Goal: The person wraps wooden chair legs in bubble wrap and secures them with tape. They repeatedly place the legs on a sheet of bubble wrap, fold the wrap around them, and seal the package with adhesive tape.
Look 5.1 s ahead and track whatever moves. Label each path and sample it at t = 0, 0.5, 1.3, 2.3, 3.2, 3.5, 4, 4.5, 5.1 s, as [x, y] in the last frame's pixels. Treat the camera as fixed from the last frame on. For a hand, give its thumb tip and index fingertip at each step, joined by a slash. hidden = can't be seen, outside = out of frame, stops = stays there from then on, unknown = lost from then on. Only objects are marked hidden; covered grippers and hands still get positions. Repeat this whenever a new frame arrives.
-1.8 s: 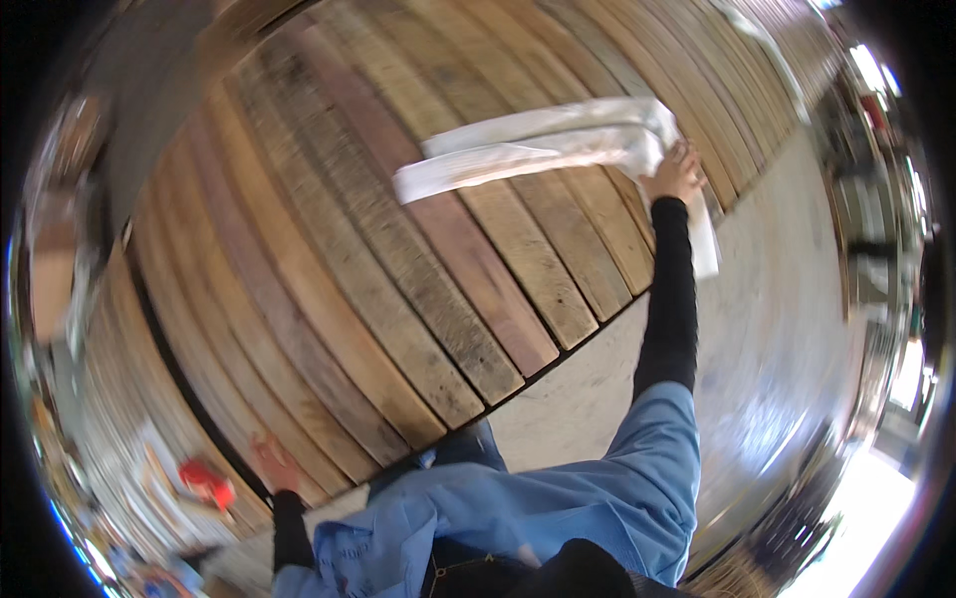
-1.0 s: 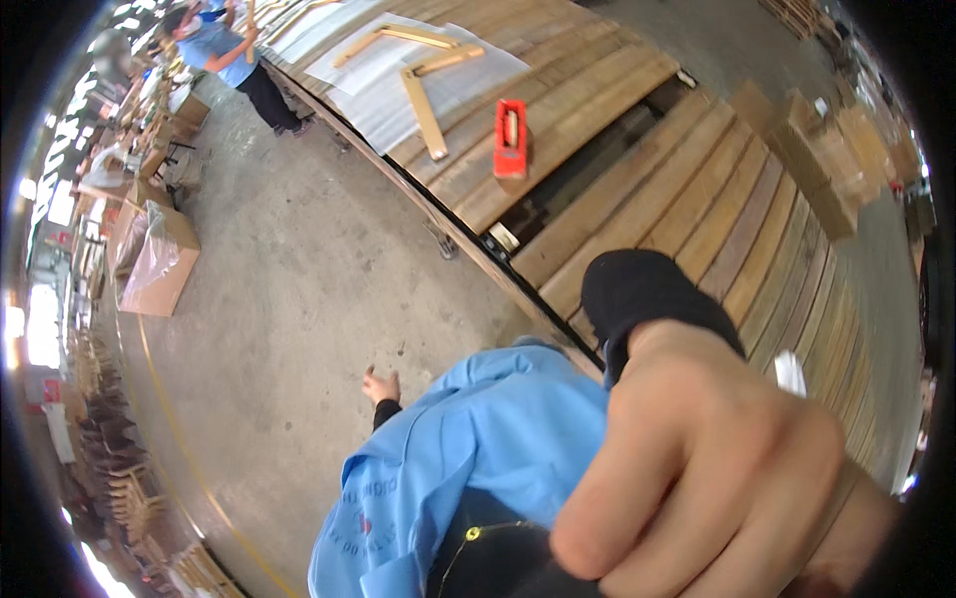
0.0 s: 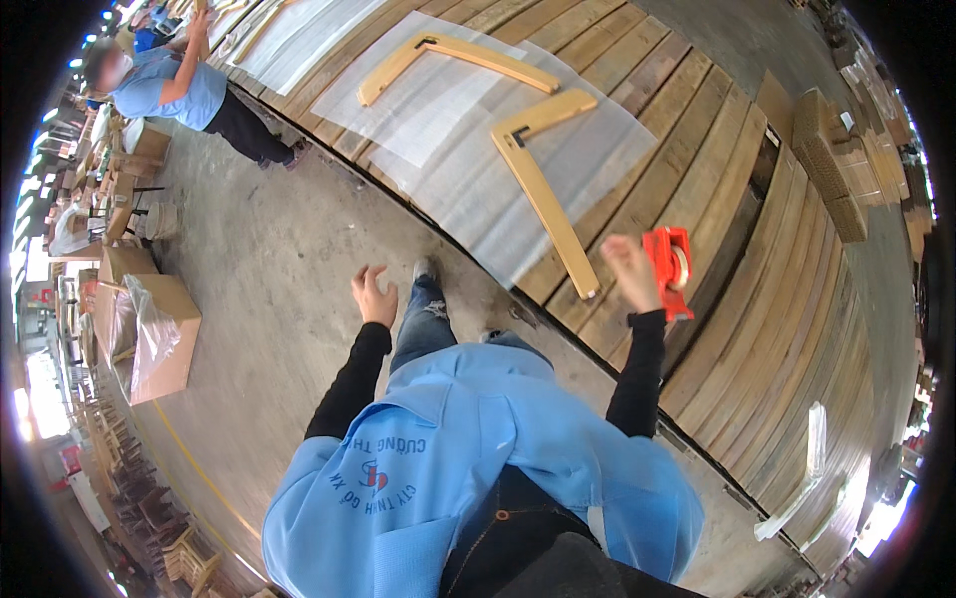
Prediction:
L-shaped wooden chair leg: [445, 45] [463, 54] [473, 5] [418, 32] [484, 89] [495, 107] [496, 109] [494, 111] [498, 94]
left hand: [393, 281]/[385, 265] [418, 139]/[426, 120] [392, 65]/[370, 42] [390, 30]/[409, 13] [417, 130]/[410, 100] [406, 134]/[406, 94] [409, 101]/[406, 74] [482, 62]/[486, 56] [438, 83]/[449, 74]
right hand: [613, 243]/[614, 237] [497, 76]/[512, 64] outside/[558, 7] [479, 28]/[509, 54] [523, 40]/[521, 57] [528, 56]/[529, 72] [518, 62]/[540, 83] [523, 68]/[541, 86] [490, 104]/[489, 93]

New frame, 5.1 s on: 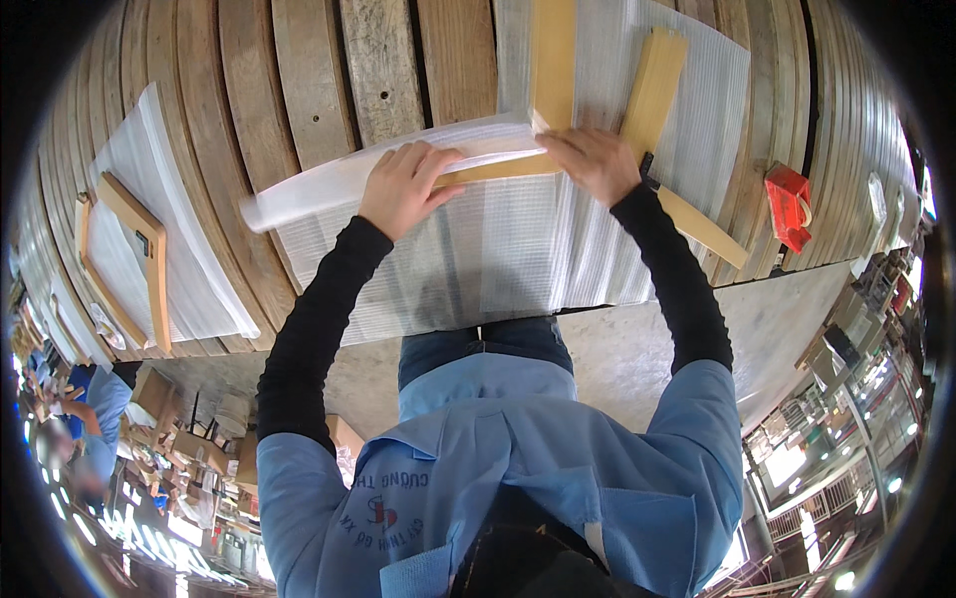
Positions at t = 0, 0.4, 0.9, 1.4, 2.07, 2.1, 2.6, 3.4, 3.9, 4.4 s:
L-shaped wooden chair leg: [551, 127] [555, 155] [547, 109] [553, 114] [548, 113] [548, 113] [558, 114] [542, 147] [542, 147] [542, 134]
translucent white wrap sheet: [426, 232] [428, 239] [412, 210] [418, 205] [421, 215] [419, 215] [413, 198] [400, 217] [412, 234] [412, 221]
left hand: [450, 180]/[455, 158] [435, 196]/[443, 166] [457, 270]/[466, 238] [414, 153]/[412, 130] [404, 100]/[401, 92] [402, 91]/[399, 84] [406, 59]/[391, 56] [398, 105]/[399, 97] [421, 207]/[429, 203] [418, 222]/[421, 191]
right hand: [557, 155]/[543, 140] [524, 202]/[531, 176] [511, 154]/[530, 133] [543, 152]/[539, 140] [545, 105]/[572, 81] [552, 96]/[579, 76] [534, 17]/[576, 6] [505, 84]/[520, 46] [538, 202]/[519, 191] [536, 174]/[516, 163]

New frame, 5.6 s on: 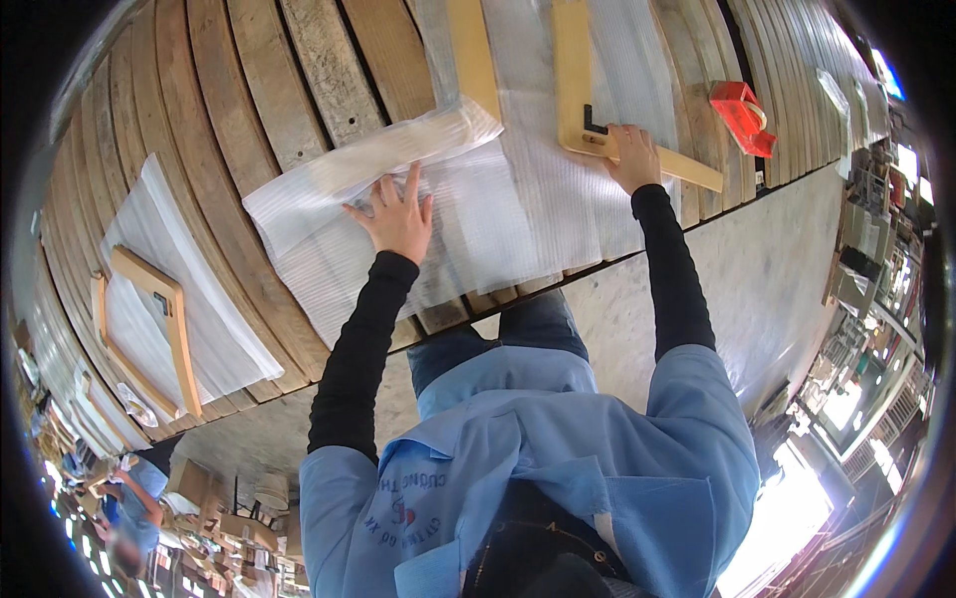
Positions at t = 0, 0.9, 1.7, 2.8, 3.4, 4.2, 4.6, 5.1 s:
L-shaped wooden chair leg: [478, 108] [478, 108] [478, 108] [478, 116] [507, 202] [519, 258] [492, 217] [510, 238]
L-shaped wooden chair leg with black bracket: [578, 135] [656, 24] [666, 13] stops
translucent white wrap sheet: [396, 221] [398, 214] [402, 218] [387, 222] [408, 256] [408, 297] [399, 280] [407, 291]
translucent white wrap sheet: [545, 127] [545, 127] [545, 127] [554, 127] [540, 106] [530, 101] [510, 101] [535, 107]
left hand: [426, 198]/[413, 164] [417, 188]/[399, 179] [421, 184]/[406, 177] [404, 169]/[401, 127] [426, 274]/[429, 224] [439, 332]/[439, 281] [428, 295]/[423, 246] [442, 311]/[440, 262]
right hand: [607, 161]/[612, 127] [656, 54]/[672, 44] [658, 61]/[685, 52] [516, 143]/[520, 110] [496, 44]/[494, 14] [451, 65]/[468, 26] [492, 109]/[490, 79] [506, 133]/[502, 99]

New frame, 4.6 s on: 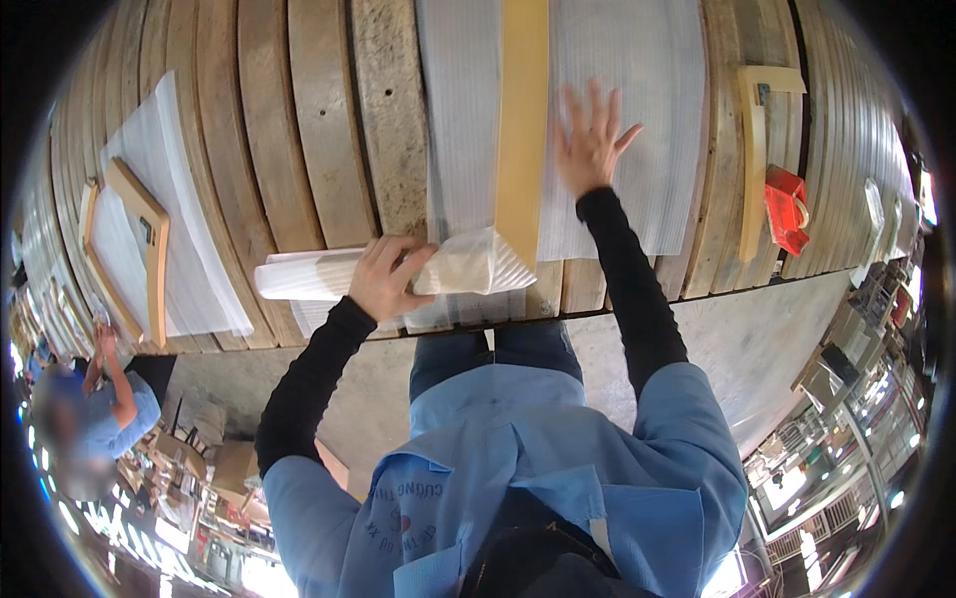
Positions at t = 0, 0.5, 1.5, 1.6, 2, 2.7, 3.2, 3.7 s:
L-shaped wooden chair leg: [514, 247] [525, 273] [495, 187] [492, 182] [494, 186] [488, 202] [487, 205] [496, 215]
translucent white wrap sheet: [396, 278] [401, 291] [393, 258] [393, 257] [396, 265] [392, 297] [391, 298] [397, 304]
translucent white wrap sheet: [568, 120] [590, 133] [544, 115] [544, 115] [544, 115] [544, 115] [537, 119] [541, 128]
left hand: [421, 299]/[431, 251] [432, 320]/[444, 273] [411, 237]/[413, 191] [409, 228]/[411, 183] [408, 232]/[414, 186] [416, 258]/[412, 220] [414, 264]/[411, 225] [422, 270]/[424, 232]
right hand: [547, 123]/[556, 91] [552, 150]/[559, 114] [498, 282]/[511, 252] [462, 319]/[458, 282] [466, 358]/[460, 336] [389, 156]/[406, 154] [385, 166]/[411, 155] [397, 158]/[412, 160]

